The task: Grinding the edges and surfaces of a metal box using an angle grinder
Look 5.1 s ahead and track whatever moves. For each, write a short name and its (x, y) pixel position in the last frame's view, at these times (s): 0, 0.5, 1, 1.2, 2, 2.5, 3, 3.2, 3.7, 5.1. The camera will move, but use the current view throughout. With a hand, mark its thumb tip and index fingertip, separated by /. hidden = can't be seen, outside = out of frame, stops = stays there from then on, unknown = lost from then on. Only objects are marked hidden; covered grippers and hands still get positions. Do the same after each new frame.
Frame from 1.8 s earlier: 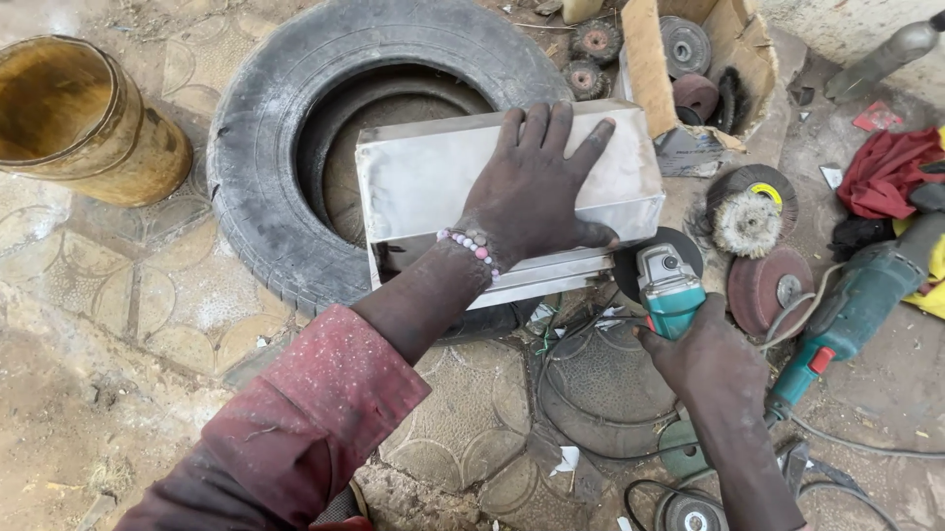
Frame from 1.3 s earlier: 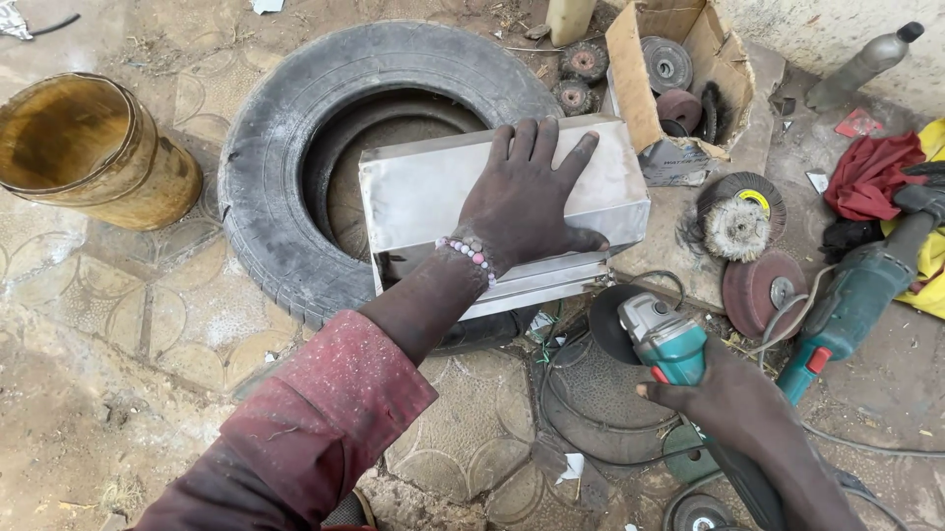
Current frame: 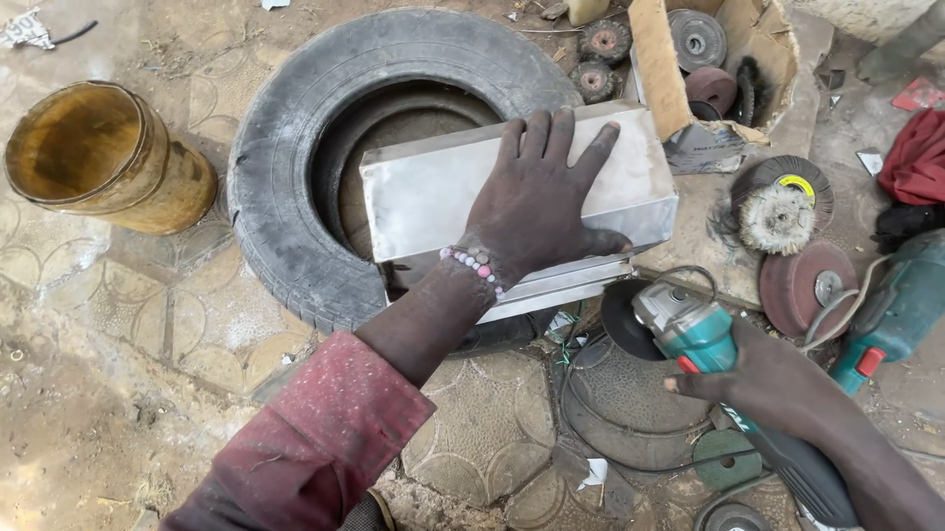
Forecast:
small teal and grey angle grinder: (727, 381) (757, 366) (702, 347) (693, 340) (694, 339) (687, 335) (689, 334) (689, 336) (713, 382) (630, 508)
right hand: (672, 383)/(710, 346) (705, 357)/(762, 328) (655, 346)/(720, 339) (647, 344)/(717, 333) (649, 335)/(715, 328) (644, 331)/(713, 318) (640, 326)/(708, 320) (639, 328)/(710, 321) (669, 362)/(725, 358) (621, 498)/(622, 489)

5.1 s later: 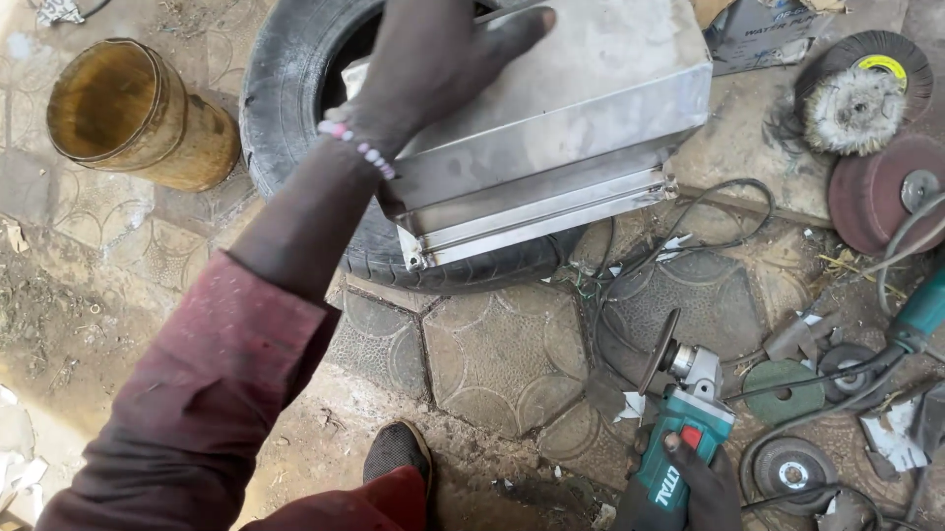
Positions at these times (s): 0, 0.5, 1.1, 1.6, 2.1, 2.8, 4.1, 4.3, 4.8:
stainless steel box: hidden (542, 112) (531, 111) (529, 101) (515, 97) (511, 81) stops
small teal and grey angle grinder: (679, 440) (631, 410) (564, 383) (550, 367) (512, 345) (503, 334) (508, 325) (505, 315) (500, 318)
right hand: (670, 429)/(671, 422) (603, 445)/(615, 402) (524, 416)/(566, 349) (489, 392)/(539, 320) (456, 371)/(515, 320) (470, 368)/(524, 315) (476, 372)/(521, 301) (474, 358)/(520, 287) (468, 359)/(519, 285)

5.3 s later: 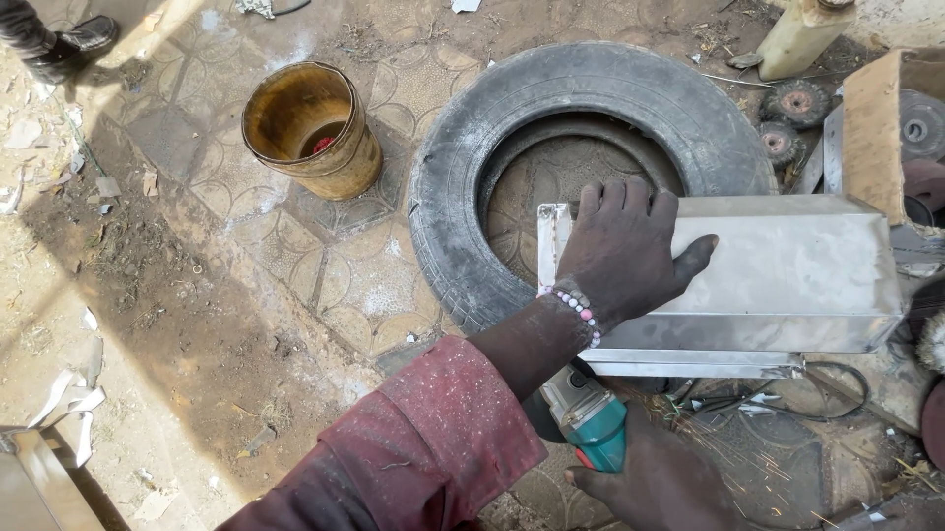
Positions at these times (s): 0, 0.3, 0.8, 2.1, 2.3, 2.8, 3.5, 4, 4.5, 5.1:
stainless steel box: (719, 282) (719, 279) (714, 278) (717, 280) (707, 281) (683, 285) (683, 288) (678, 279) (674, 285) (632, 194)
small teal and grey angle grinder: (600, 440) (606, 443) (610, 442) (605, 447) (603, 465) outside outside outside outside outside
left hand: (713, 240)/(657, 218) (713, 237)/(659, 211) (713, 234)/(660, 213) (712, 235)/(662, 215) (715, 234)/(663, 211) (711, 230)/(654, 213) (733, 266)/(724, 229) (697, 412)/(685, 403) (634, 360)/(633, 381) (591, 239)/(576, 243)
right hand: (570, 474)/(622, 413) (578, 485)/(617, 397) (577, 476)/(621, 410) (573, 483)/(625, 428) (576, 504)/(612, 439) (907, 499)/(913, 430) outside outside outside outside

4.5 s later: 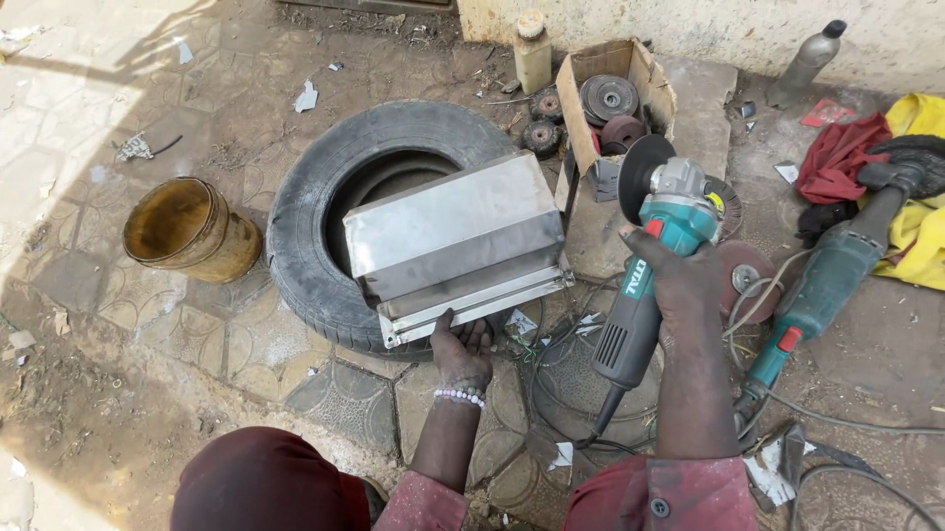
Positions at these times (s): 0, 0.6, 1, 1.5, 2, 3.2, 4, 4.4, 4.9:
stainless steel box: (458, 246) (411, 194) (405, 224) (454, 193) (477, 200) (593, 248) (524, 155) (517, 170) (495, 173)
small teal and grey angle grinder: (657, 263) (653, 264) (654, 260) (660, 273) (667, 264) (661, 266) (667, 254) (624, 341) (623, 341)
left hand: (448, 310)/(458, 328) (383, 231)/(382, 240) (354, 121)/(339, 128) (424, 133)/(414, 129) (548, 155)/(522, 139) (550, 166)/(545, 136) (447, 137)/(441, 149) (435, 177)/(430, 173) (427, 175)/(422, 191)
right hand: (627, 231)/(657, 239) (627, 233)/(652, 242) (632, 228)/(663, 237) (631, 238)/(664, 243) (639, 232)/(665, 236) (633, 238)/(647, 250) (631, 242)/(655, 254) (590, 324)/(617, 308) (580, 327)/(639, 321)

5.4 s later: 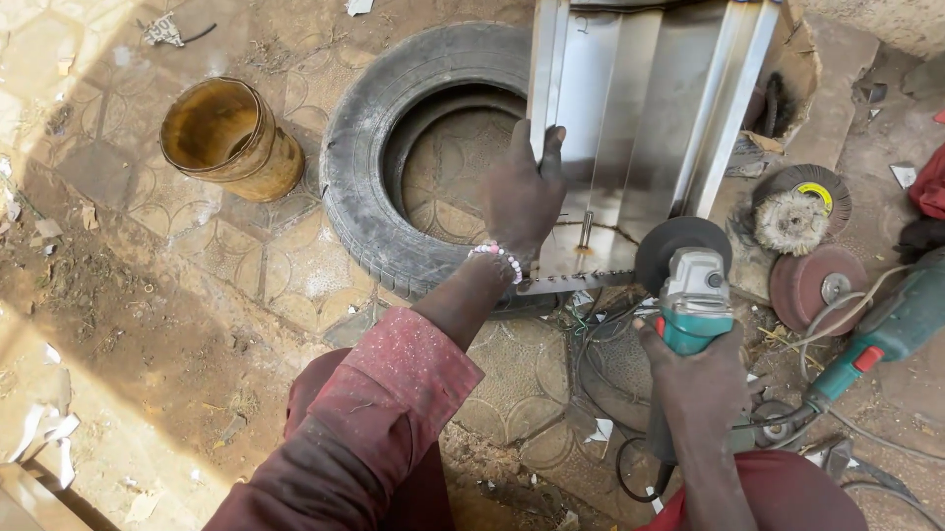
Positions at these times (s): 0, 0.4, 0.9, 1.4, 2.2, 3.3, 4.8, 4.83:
stainless steel box: (638, 133) (665, 138) (632, 132) (594, 119) (596, 72) (605, 91) stops
small teal and grey angle grinder: (690, 336) (668, 342) (642, 346) (621, 340) (755, 329) (754, 242) (701, 249) (706, 247)
left hand: (561, 136)/(545, 139) (586, 142)/(565, 144) (558, 136)/(536, 141) (530, 133)/(523, 147) (537, 93)/(526, 76) (546, 96)/(536, 78) (541, 91)/(524, 74) (542, 92)/(524, 74)
right hand: (643, 327)/(717, 324) (619, 332)/(682, 335) (590, 337)/(659, 336) (576, 336)/(644, 322) (706, 306)/(766, 302) (712, 227)/(774, 230) (657, 244)/(722, 232) (662, 243)/(726, 234)

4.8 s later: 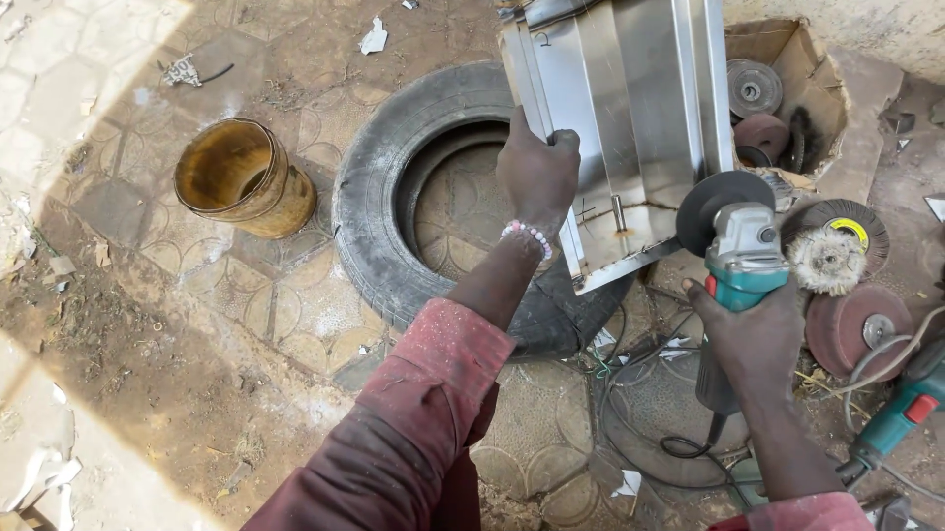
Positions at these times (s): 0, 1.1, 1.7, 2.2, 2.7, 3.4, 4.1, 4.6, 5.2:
stainless steel box: (620, 130) (625, 129) (626, 125) (619, 122) (689, 132) (737, 173) (722, 181) (741, 172) (722, 180)
small teal and grey angle grinder: (738, 292) (678, 321) (657, 337) (678, 329) (717, 354) (700, 359) (674, 361) (681, 365) (672, 373)
left hand: (560, 134)/(540, 115) (565, 130)/(549, 120) (561, 133)/(547, 120) (556, 135)/(541, 121) (623, 156)/(608, 154) (651, 193)/(640, 181) (654, 188)/(643, 175) (663, 199)/(655, 186) (655, 195)/(647, 181)
right hand: (690, 287)/(760, 277) (632, 321)/(702, 306) (612, 334)/(690, 311) (628, 327)/(708, 311) (666, 341)/(736, 335) (647, 344)/(707, 332) (624, 349)/(686, 332) (627, 346)/(688, 338) (622, 355)/(681, 336)

